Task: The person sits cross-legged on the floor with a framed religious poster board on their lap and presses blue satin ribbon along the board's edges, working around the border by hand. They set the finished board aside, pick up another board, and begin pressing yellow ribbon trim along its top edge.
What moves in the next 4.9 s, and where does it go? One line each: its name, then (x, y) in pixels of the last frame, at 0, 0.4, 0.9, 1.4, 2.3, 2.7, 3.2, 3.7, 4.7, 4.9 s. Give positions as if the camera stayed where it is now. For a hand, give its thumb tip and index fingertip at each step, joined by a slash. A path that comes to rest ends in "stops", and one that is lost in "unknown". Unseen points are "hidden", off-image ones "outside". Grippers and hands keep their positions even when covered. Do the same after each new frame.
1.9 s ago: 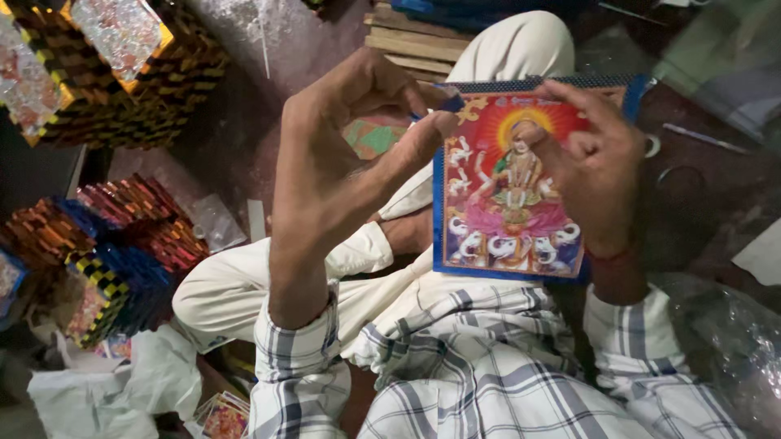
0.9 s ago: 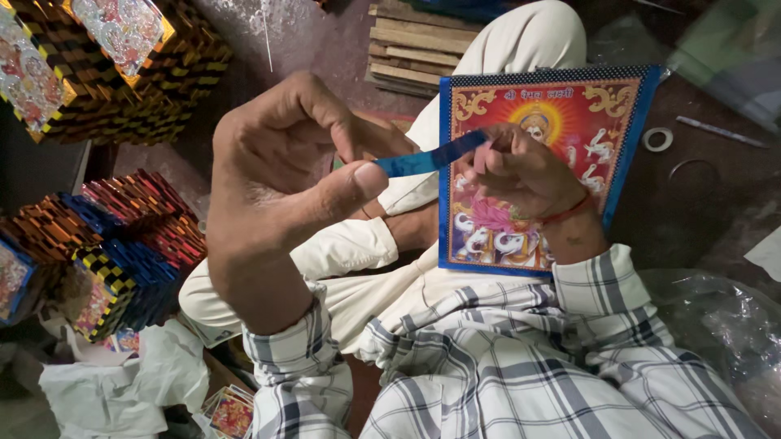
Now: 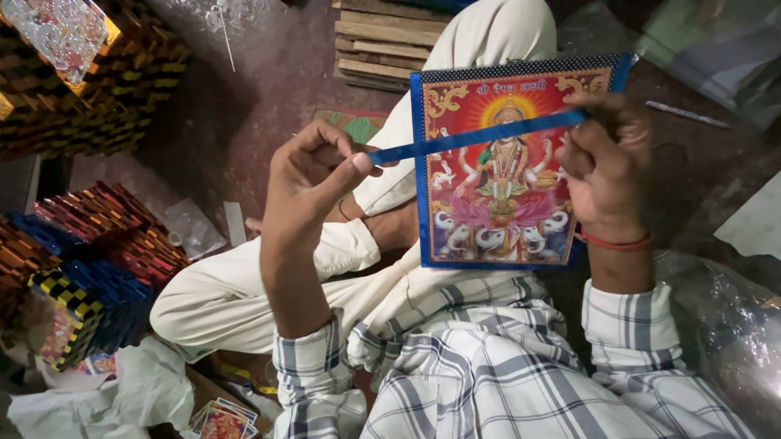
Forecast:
blue ribbon strip: (476, 135) (478, 134) (436, 135) (450, 125) (514, 93) (515, 76) (511, 74) (517, 74) stops
left hand: (363, 160)/(352, 156) (371, 155)/(360, 153) (381, 143)/(371, 141) (372, 143)/(363, 141) (412, 96)/(407, 100) (410, 88)/(401, 98) (407, 82)/(400, 93) (411, 80)/(405, 91) stops
right hand: (577, 125)/(578, 109) (596, 130)/(564, 114) (557, 128)/(560, 113) (520, 159)/(524, 150) (641, 79)/(648, 81) (632, 60)/(642, 60) (626, 55)/(635, 57) (631, 56)/(638, 63) (631, 57)/(640, 58) (634, 58)/(644, 61)

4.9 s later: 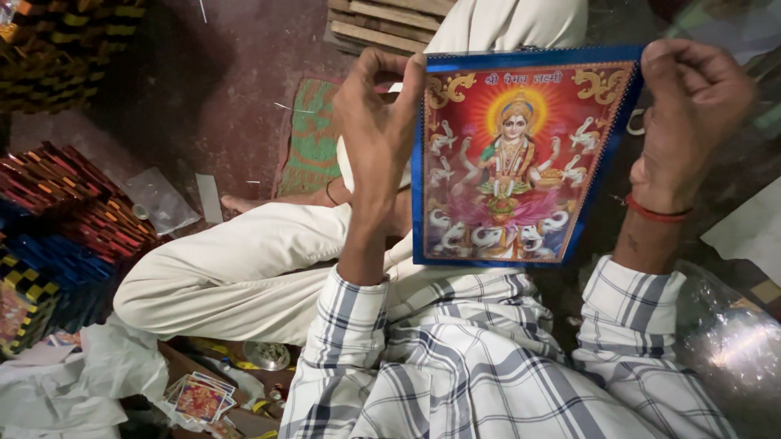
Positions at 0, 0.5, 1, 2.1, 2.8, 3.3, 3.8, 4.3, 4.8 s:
blue-bordered single goddess poster board: (512, 165) (512, 164) (512, 165) (501, 167) (509, 174) (535, 158) outside outside outside
blue ribbon strip: (532, 59) (534, 58) (533, 57) (526, 60) (555, 61) (561, 50) hidden hidden hidden
left hand: (417, 58)/(408, 72) (417, 57)/(410, 71) (418, 60)/(402, 58) (432, 54)/(412, 69) (559, 50)/(486, 27) (285, 142)/(246, 132) (172, 210)/(136, 213) (167, 210)/(152, 214) (165, 225)/(157, 231)
right hand: (656, 51)/(665, 55) (655, 44)/(664, 45) (651, 46)/(662, 47) (632, 44)/(635, 41) (579, 49)/(618, 46) (611, 165)/(609, 158) outside outside outside

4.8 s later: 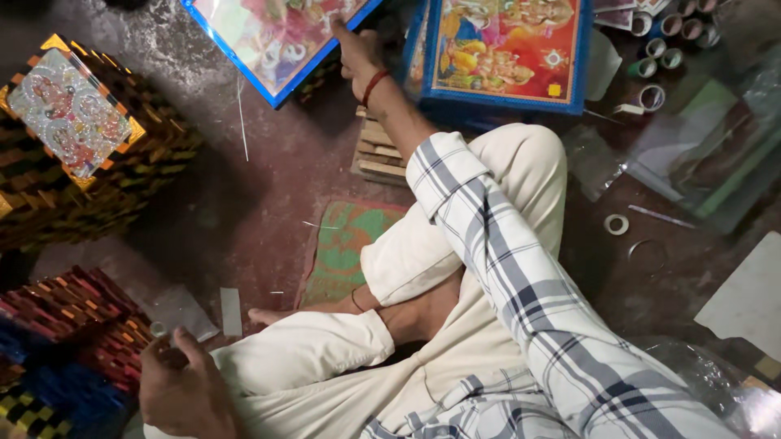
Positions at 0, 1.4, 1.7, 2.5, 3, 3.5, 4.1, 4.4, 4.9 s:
blue-bordered single goddess poster board: (281, 30) (288, 68) stops
blue-bordered three-deity poster board: (506, 46) (506, 46) (506, 46) (514, 33) (516, 36) (531, 26) (425, 220) (456, 303) (481, 302)
left hand: (185, 345)/(175, 352) (187, 323)/(177, 333) (194, 321)/(185, 329) (195, 317)/(189, 327) (195, 317)/(189, 324) (195, 315)/(190, 322) (193, 300)/(212, 275) (342, 307)/(351, 291) (379, 326)/(385, 318)
right hand: (327, 1)/(346, 33) (376, 105)/(364, 100) (356, 85)/(339, 98) (570, 59)/(585, 70) (576, 54)/(588, 68) (610, 27)/(598, 30) (553, 187)/(529, 172) (526, 243)/(502, 231) (534, 209)/(530, 201)

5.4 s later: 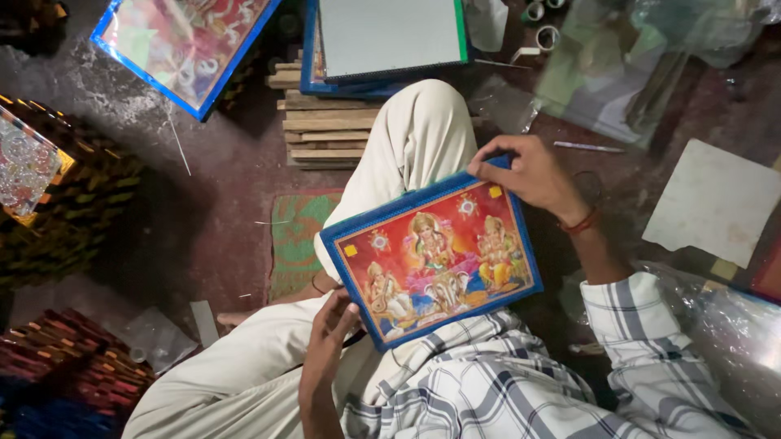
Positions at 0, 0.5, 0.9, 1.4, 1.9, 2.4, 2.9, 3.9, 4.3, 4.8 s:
blue-bordered three-deity poster board: (433, 256) (404, 264) (371, 294) (374, 292) (375, 279) (375, 291) (364, 296) (382, 281) stops
white-backed board with green edge: (390, 34) (390, 34) (390, 34) (390, 34) (400, 30) (399, 34) (393, 37) outside outside outside
left hand: (354, 307)/(361, 296) (335, 322)/(341, 311) (311, 361)/(315, 348) (323, 363)/(326, 351) (323, 353)/(325, 341) (326, 372)/(323, 361) (321, 380)/(319, 364) (331, 359)/(330, 358) (331, 124)/(319, 99) (349, 70)/(349, 62)
right hand: (474, 170)/(475, 167) (439, 181)/(445, 167) (364, 203)/(373, 191) (376, 192)/(379, 168) (466, 21)/(469, 29) (452, 35)/(464, 51) (440, 31)/(439, 51) outside/(476, 18) (473, 1)/(477, 33) (474, 17)/(479, 48)

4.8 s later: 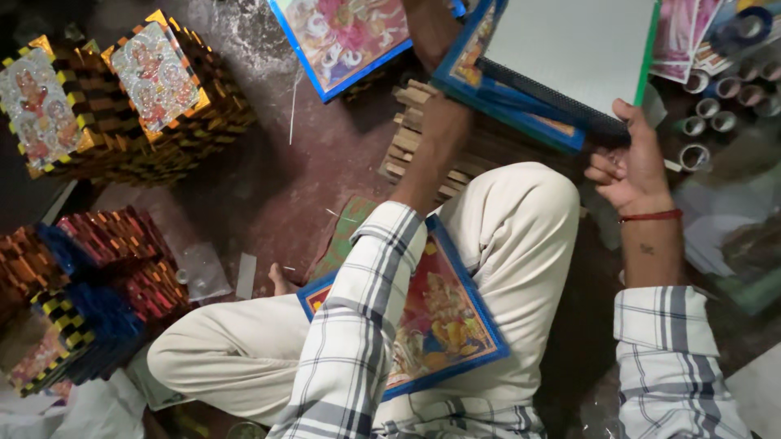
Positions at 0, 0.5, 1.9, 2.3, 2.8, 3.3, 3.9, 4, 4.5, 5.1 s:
white-backed board with green edge: (574, 51) (562, 77) (341, 251) (341, 251) (341, 251) (341, 251) hidden hidden hidden hidden
yellow ribbon roll: hidden hidden (326, 278) (406, 288) (409, 286) (410, 284) (397, 286) (397, 287) (410, 272) (397, 280)
left hand: (468, 100)/(471, 92) (328, 101)/(328, 87) (340, 290)/(329, 280) (415, 322)/(383, 291) (401, 314)/(391, 289) (390, 301)/(386, 284) (379, 292)/(381, 283) (380, 289)/(383, 284) (378, 291)/(384, 286) (389, 295)/(377, 276)
right hand: (620, 102)/(610, 133) (606, 115)/(586, 140) (489, 266)/(500, 245) (429, 273)/(422, 268) (426, 278)/(425, 270) (426, 274)/(422, 265) (428, 275)/(408, 271) (425, 276)/(404, 273) (419, 266)/(416, 261) (411, 273)/(402, 260)

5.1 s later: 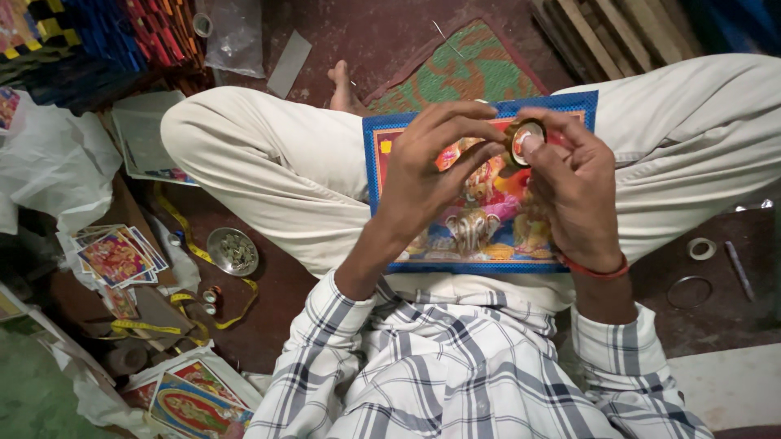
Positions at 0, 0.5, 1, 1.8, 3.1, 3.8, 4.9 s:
yellow ribbon roll: (526, 141) (518, 142) (594, 115) (652, 108) (656, 125) (656, 117) (649, 121)
left hand: (499, 156)/(497, 127) (486, 135)/(487, 133) (484, 142)/(485, 141) (368, 138)/(368, 139) (334, 143)/(336, 141) (339, 136)/(343, 140) (340, 133)/(344, 136)
right hand: (532, 142)/(522, 123) (514, 148)/(522, 119) (595, 109)/(612, 94) (640, 117)/(650, 96) (650, 113)/(638, 107) (657, 102)/(640, 102) (649, 107)/(640, 106)

